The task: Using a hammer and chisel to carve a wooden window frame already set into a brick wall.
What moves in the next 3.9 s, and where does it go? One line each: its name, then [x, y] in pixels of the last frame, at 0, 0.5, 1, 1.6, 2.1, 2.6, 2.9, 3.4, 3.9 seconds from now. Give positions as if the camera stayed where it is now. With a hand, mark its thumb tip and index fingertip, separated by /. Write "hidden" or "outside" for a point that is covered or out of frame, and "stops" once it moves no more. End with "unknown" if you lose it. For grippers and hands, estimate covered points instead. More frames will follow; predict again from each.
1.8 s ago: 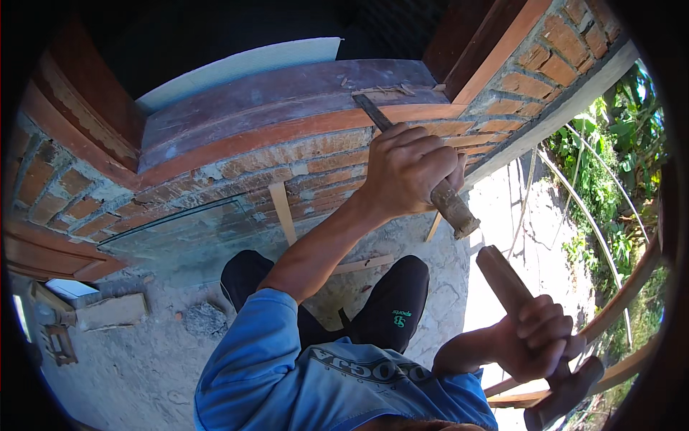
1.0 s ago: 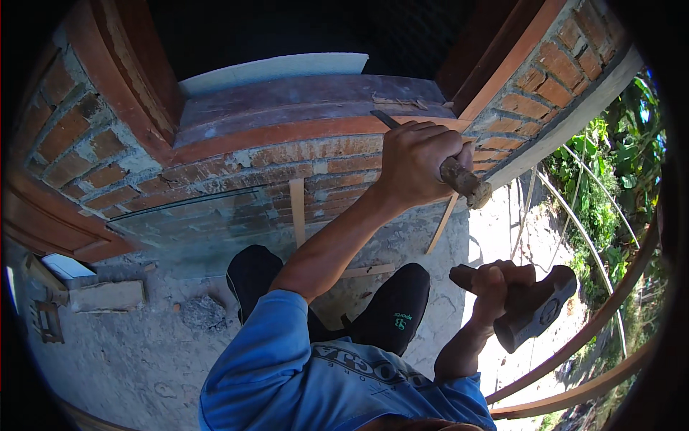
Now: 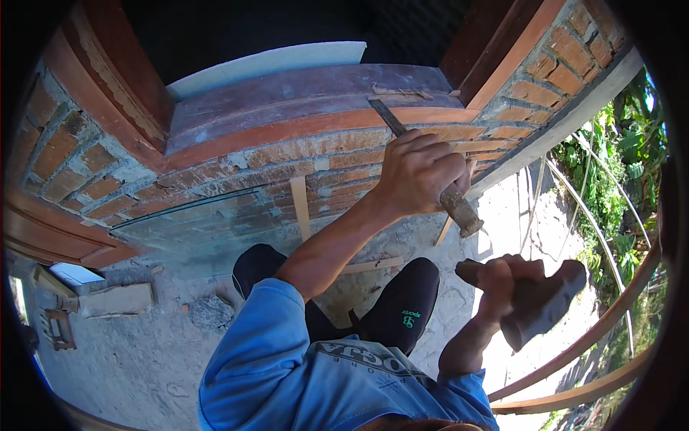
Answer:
chisel with worn wooden handle: [437, 179] [436, 169] [460, 82] [462, 159] [442, 185] [433, 178] [431, 179] [418, 173] [435, 176]
short-handled sledge hammer: [527, 297] [540, 322] [497, 275] [564, 335] [499, 273] [471, 247] [516, 361] [484, 308] [506, 332]
left hand: [469, 167]/[448, 181] [467, 158]/[444, 173] [478, 99]/[460, 109] [495, 154]/[473, 162] [470, 163]/[447, 180] [461, 165]/[438, 179] [461, 165]/[437, 179] [442, 148]/[421, 156] [470, 174]/[445, 180]
right hand: [518, 269]/[516, 267] [517, 289]/[518, 299] [460, 257]/[474, 257] [540, 288]/[545, 284] [497, 268]/[499, 264] [456, 247]/[463, 242] [519, 332]/[508, 333] [453, 282]/[461, 292] [485, 307]/[491, 305]

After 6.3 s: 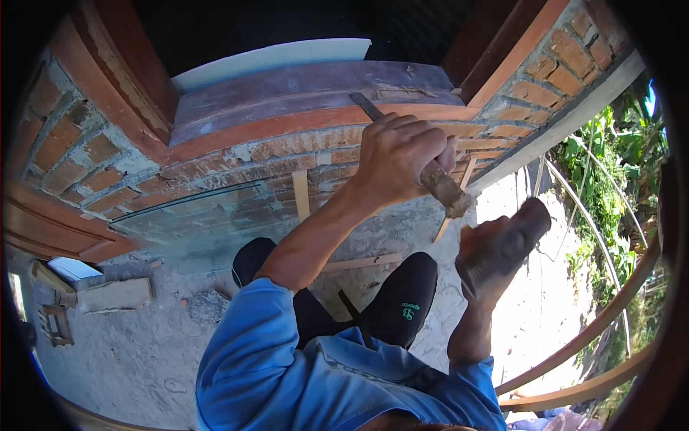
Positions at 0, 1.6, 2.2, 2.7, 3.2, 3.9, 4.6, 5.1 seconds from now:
chisel with worn wooden handle: [420, 164] [423, 180] [403, 177] [400, 175] [414, 183] [425, 157] [382, 154] [403, 182]
short-handled sledge hammer: [501, 250] [470, 260] [496, 309] [481, 331] [470, 284] [468, 230] [460, 275] [479, 309]
left hand: [457, 143]/[435, 155] [452, 161]/[429, 175] [444, 164]/[417, 180] [430, 166]/[409, 177] [454, 158]/[425, 172] [459, 142]/[434, 160] [414, 171]/[398, 175] [441, 176]/[414, 185]
right hand: [470, 237]/[485, 228] [458, 247]/[466, 239] [479, 276]/[479, 277] [455, 286]/[463, 291] [443, 262]/[452, 263] [447, 233]/[463, 233] [433, 268]/[442, 270] [450, 287]/[461, 295]

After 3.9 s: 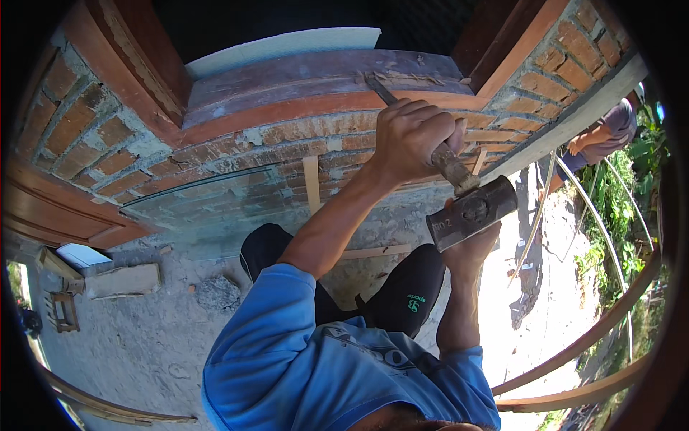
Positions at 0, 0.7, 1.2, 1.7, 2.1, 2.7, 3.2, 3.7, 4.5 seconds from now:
chisel with worn wooden handle: [428, 142] [389, 141] [408, 166] [429, 131] [413, 150] [422, 114] [406, 156] [381, 146] [391, 141]
short-handled sledge hammer: [472, 215] [465, 263] [484, 297] [495, 199] [470, 226] [469, 251] [502, 311] [465, 273] [465, 199]
left hand: [462, 128]/[437, 145] [419, 159]/[403, 162] [445, 160]/[419, 169] [463, 130]/[437, 141] [446, 142]/[420, 156] [439, 132]/[414, 142] [443, 149]/[416, 162] [421, 163]/[397, 170] [435, 117]/[404, 142]
right hand: [451, 218]/[467, 218] [437, 255]/[447, 258] [455, 273]/[465, 282] [507, 232]/[503, 226] [458, 252]/[470, 254] [430, 230]/[446, 230] [479, 275]/[485, 282] [438, 253]/[450, 251] [437, 208]/[451, 208]

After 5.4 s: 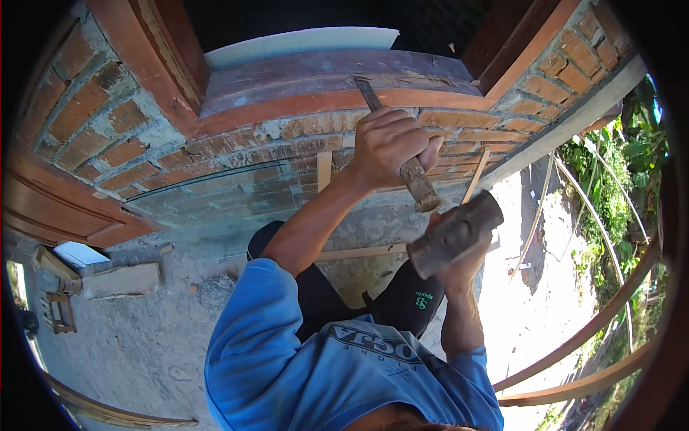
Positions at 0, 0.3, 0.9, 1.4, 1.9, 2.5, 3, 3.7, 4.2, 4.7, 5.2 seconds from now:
chisel with worn wooden handle: [402, 152] [430, 56] [428, 148] [421, 143] [393, 139] [417, 148] [395, 146] [425, 107] [401, 143] [388, 153] [378, 142]
short-handled sledge hammer: [454, 236] [504, 310] [511, 296] [504, 297] [488, 275] [546, 325] [449, 218] [472, 263] [537, 326] [487, 314] [434, 216]
left hand: [434, 131]/[407, 146] [458, 63]/[433, 85] [462, 130]/[437, 147] [454, 123]/[426, 141] [433, 147]/[408, 160] [446, 135]/[421, 146] [429, 130]/[411, 141] [445, 85]/[419, 99] [438, 118]/[409, 136] [422, 131]/[394, 150] [413, 135]/[388, 150]
right hand: [427, 220]/[444, 216] [481, 267]/[486, 277] [487, 263]/[494, 267] [489, 261]/[492, 259] [453, 246]/[463, 254] [527, 287]/[529, 290] [442, 220]/[449, 225] [438, 236]/[450, 237] [526, 301]/[522, 299] [474, 281]/[469, 272] [405, 214]/[428, 217]

